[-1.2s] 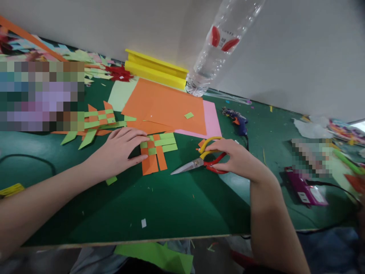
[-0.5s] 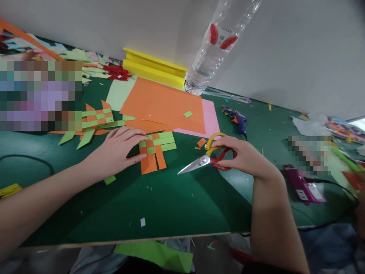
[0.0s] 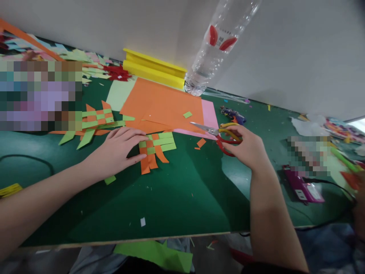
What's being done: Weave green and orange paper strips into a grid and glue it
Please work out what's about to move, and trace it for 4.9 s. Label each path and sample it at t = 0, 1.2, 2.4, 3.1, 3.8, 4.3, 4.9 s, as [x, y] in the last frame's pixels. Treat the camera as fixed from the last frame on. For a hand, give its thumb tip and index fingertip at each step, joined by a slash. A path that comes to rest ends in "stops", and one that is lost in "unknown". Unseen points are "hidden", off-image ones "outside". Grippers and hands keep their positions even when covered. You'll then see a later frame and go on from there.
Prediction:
scissors with red and yellow handles: [218, 133] [210, 135] stops
left hand: [146, 154]/[147, 142] [144, 160]/[149, 164] [149, 163]/[146, 143] [149, 164]/[146, 143] [147, 149]/[145, 140] [146, 149]/[146, 140] [149, 157]/[149, 147]
right hand: [223, 142]/[223, 131] [214, 140]/[214, 132] [155, 185]/[163, 183] [157, 182]/[164, 181] [156, 184]/[160, 181] [157, 183]/[161, 181] [162, 172]/[163, 158]

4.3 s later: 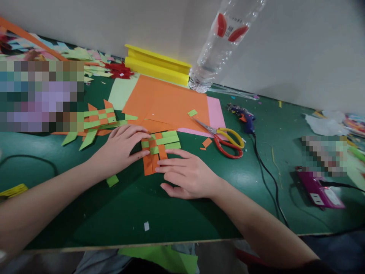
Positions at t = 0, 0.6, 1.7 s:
left hand: [150, 150]/[150, 140] [152, 158]/[153, 148] [153, 160]/[155, 160]
right hand: [161, 186]/[165, 183] [166, 174]/[166, 160] [161, 160]/[162, 156]

